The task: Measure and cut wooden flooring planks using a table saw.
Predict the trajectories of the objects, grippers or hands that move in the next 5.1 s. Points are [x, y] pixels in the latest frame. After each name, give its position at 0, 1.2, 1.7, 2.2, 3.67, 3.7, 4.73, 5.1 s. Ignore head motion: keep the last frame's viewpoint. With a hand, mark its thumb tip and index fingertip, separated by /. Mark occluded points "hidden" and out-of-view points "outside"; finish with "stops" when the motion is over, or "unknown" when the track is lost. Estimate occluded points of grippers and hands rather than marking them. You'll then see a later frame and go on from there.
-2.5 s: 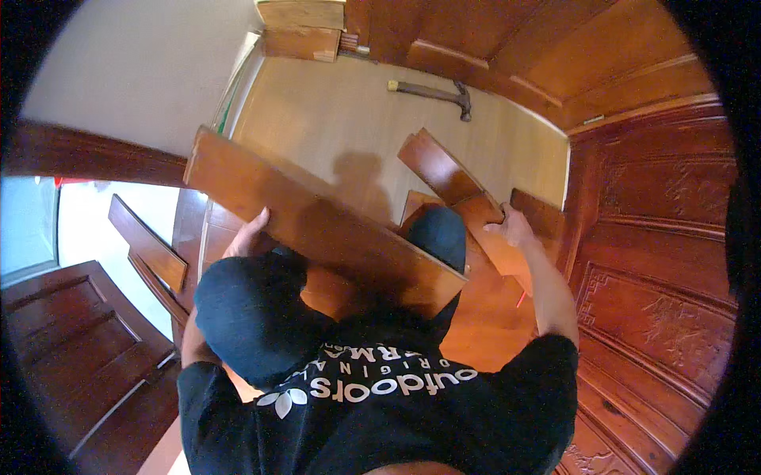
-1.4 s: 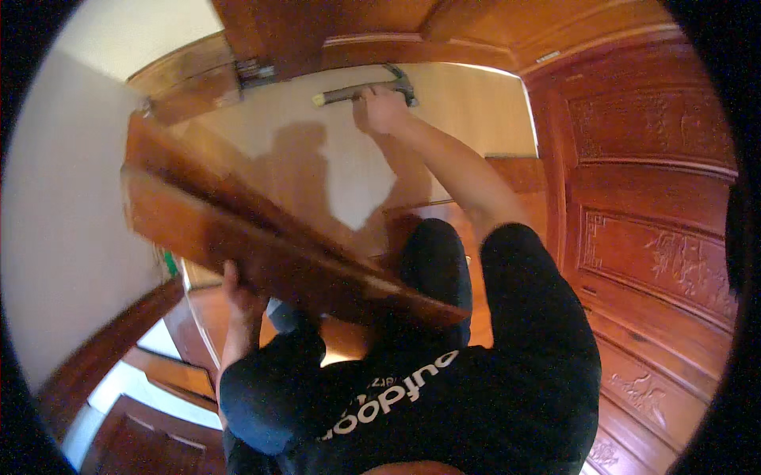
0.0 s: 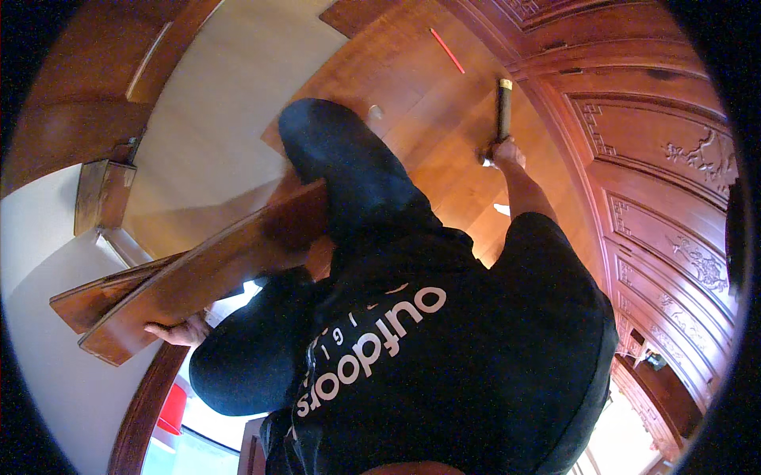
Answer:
dark brown flooring plank: [208, 271] [146, 292] [98, 316] [110, 352] hidden hidden [82, 400] [21, 307]
orange-brown flooring plank: [113, 294] [85, 292] [37, 300] [56, 294] hidden hidden [64, 348] [17, 220]
claw hammer: [502, 122] [485, 115] stops
left hand: [146, 328]/[150, 298] [152, 310]/[151, 291] [120, 311]/[111, 309] [123, 360]/[126, 349] unknown
right hand: [494, 144]/[507, 143] [164, 36]/[146, 10] unknown

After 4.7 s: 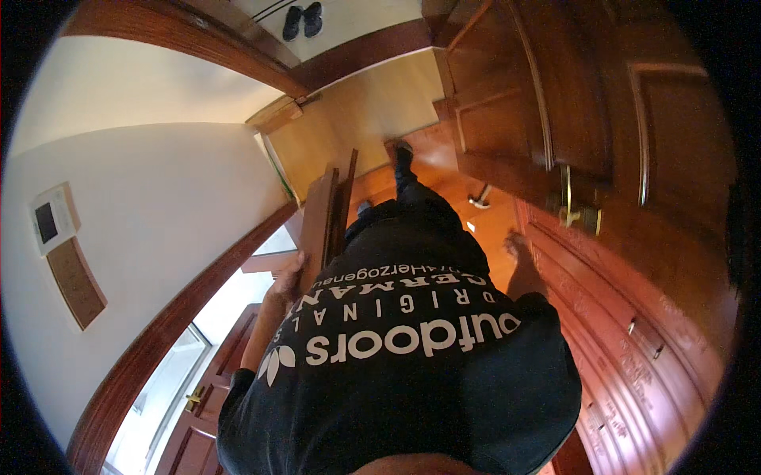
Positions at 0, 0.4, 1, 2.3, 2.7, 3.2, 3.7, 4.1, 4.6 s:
dark brown flooring plank: [315, 232] [303, 178] [304, 69] outside outside outside outside outside outside
orange-brown flooring plank: [344, 208] [330, 147] [323, 44] outside outside outside outside outside outside
left hand: [297, 255]/[315, 256] [294, 203]/[316, 210] [281, 93]/[300, 94] outside outside outside outside outside outside
right hand: [503, 230]/[502, 231] [444, 119]/[443, 117] [490, 79]/[488, 80] outside outside outside outside outside outside

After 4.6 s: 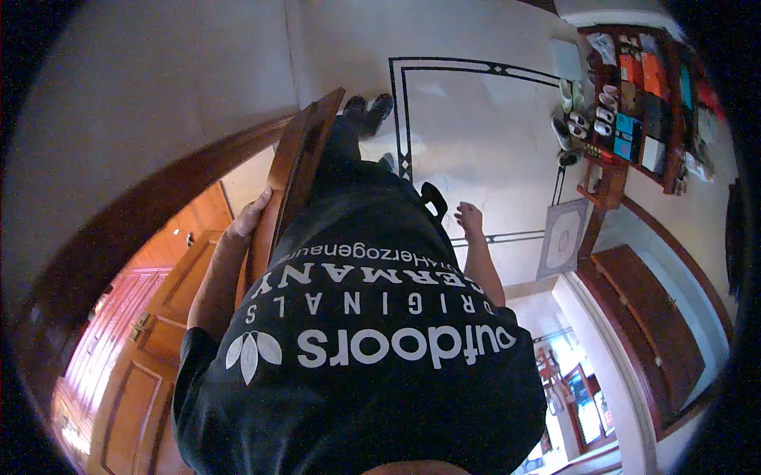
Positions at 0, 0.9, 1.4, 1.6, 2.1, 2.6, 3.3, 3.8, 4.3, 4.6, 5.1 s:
dark brown flooring plank: [278, 190] [344, 133] [393, 98] [476, 119] [574, 207] [559, 288] [516, 369] [474, 387] [433, 420] [411, 431] [375, 437]
orange-brown flooring plank: [309, 154] [375, 120] [419, 101] [492, 130] [565, 218] [547, 292] [506, 369] [466, 387] [426, 419] [404, 429] [368, 433]
right hand: [461, 203]/[459, 203] [465, 178]/[465, 180] [481, 201]/[478, 201] [474, 231]/[472, 232] [446, 284]/[440, 280] [439, 277]/[439, 271] [444, 357]/[441, 352] [419, 359]/[420, 356] [386, 412]/[384, 409] [387, 397]/[387, 394] [332, 424]/[332, 421]

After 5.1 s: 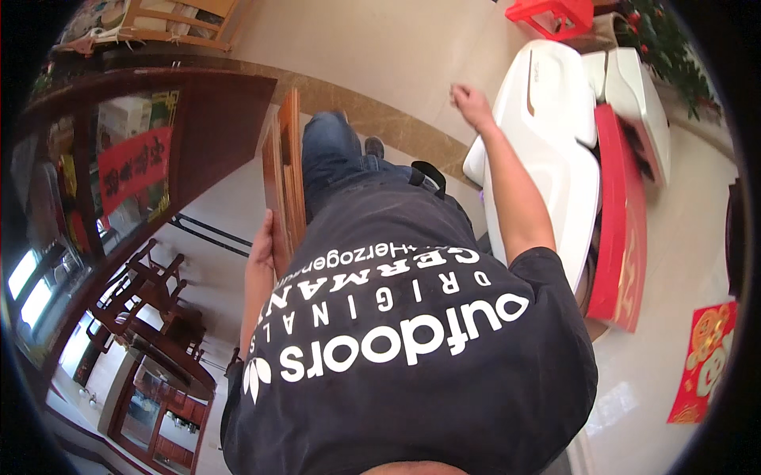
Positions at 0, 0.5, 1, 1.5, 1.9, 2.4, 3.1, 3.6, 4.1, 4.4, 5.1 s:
dark brown flooring plank: [274, 202] outside hidden hidden hidden hidden hidden hidden hidden hidden hidden
orange-brown flooring plank: [293, 172] outside hidden hidden hidden hidden hidden hidden hidden hidden hidden
left hand: [269, 210]/[291, 210] outside unknown
right hand: [457, 97]/[457, 99] outside unknown

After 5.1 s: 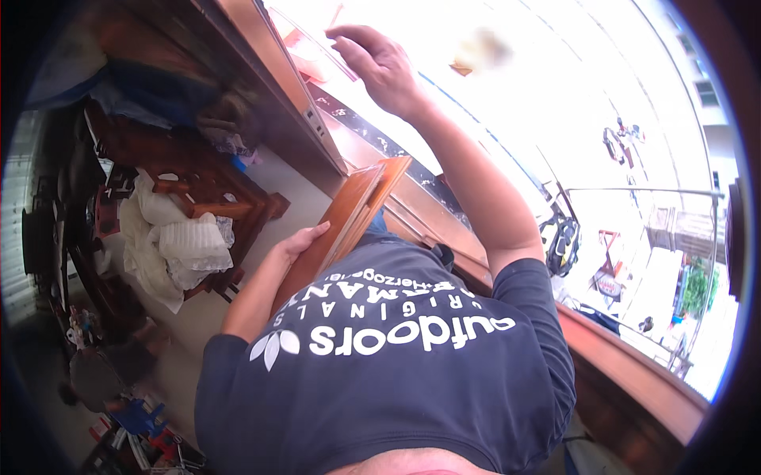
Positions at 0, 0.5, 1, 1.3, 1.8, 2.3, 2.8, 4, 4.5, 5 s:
dark brown flooring plank: [331, 232] [350, 182] [412, 160] [426, 152] [458, 135] [451, 121] [448, 136] [505, 124] [482, 74] [435, 31]
orange-brown flooring plank: [375, 202] [375, 156] [399, 116] [397, 101] [408, 103] [412, 98] [390, 99] [471, 144] [481, 118] [452, 57]
copper-framed glass sliding door: [250, 83] [174, 12] [253, 51] [232, 47] [240, 55] [330, 34] [336, 102] outside stops
copper-framed glass sliding door: [630, 392] [630, 392] [630, 392] [630, 392] [630, 392] [630, 392] [630, 392] [630, 392] [560, 322] [548, 299]
left hand: [327, 223]/[341, 238] [350, 141]/[368, 153] [389, 134]/[412, 149] [388, 118]/[401, 130] [429, 129]/[431, 141] [421, 112]/[424, 133] [403, 121]/[413, 126] [501, 148]/[490, 132] [498, 93]/[475, 86] [454, 37]/[439, 46]
right hand: [341, 42]/[333, 35] [231, 37]/[221, 24] [283, 76]/[276, 83] [303, 95]/[291, 97] [310, 96]/[301, 106] [384, 145]/[370, 164] [342, 88]/[332, 102] [493, 178]/[494, 193] [519, 311]/[515, 321] [517, 315]/[511, 326]

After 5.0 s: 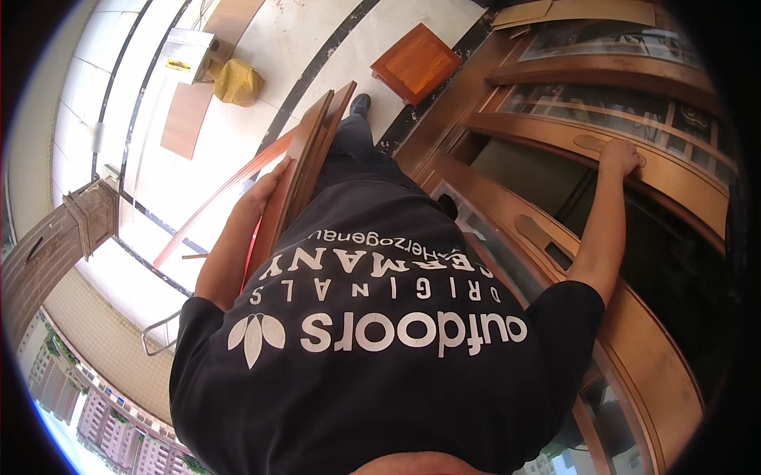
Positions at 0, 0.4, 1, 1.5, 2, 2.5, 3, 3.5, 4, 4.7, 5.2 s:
dark brown flooring plank: [285, 184] [261, 165] [230, 144] [217, 176] [190, 179] [187, 168] [190, 152] [204, 144] [202, 139] [161, 120] [147, 119]
orange-brown flooring plank: [319, 154] [292, 145] [261, 125] [226, 142] [166, 143] [151, 139] [162, 127] [184, 120] stops
copper-framed glass sliding door: [618, 119] [617, 127] [621, 124] [603, 86] hidden hidden hidden hidden hidden hidden hidden
left hand: [288, 159]/[303, 172] [259, 148]/[278, 161] [227, 130]/[246, 140] [208, 164]/[233, 165] [181, 185]/[204, 165] [173, 172]/[189, 170] [182, 146]/[184, 159] [200, 140]/[200, 148] [216, 134]/[198, 146] [180, 134]/[162, 129] [154, 139]/[156, 134]
right hand: [615, 145]/[619, 149] [597, 179]/[602, 185] [580, 217]/[585, 224] [361, 66]/[370, 65] [269, 57]/[291, 51] [227, 37]/[250, 30] [173, 33]/[179, 29] [162, 46]/[170, 42] [155, 41]/[160, 35] [166, 108]/[159, 112] [154, 97]/[149, 100]

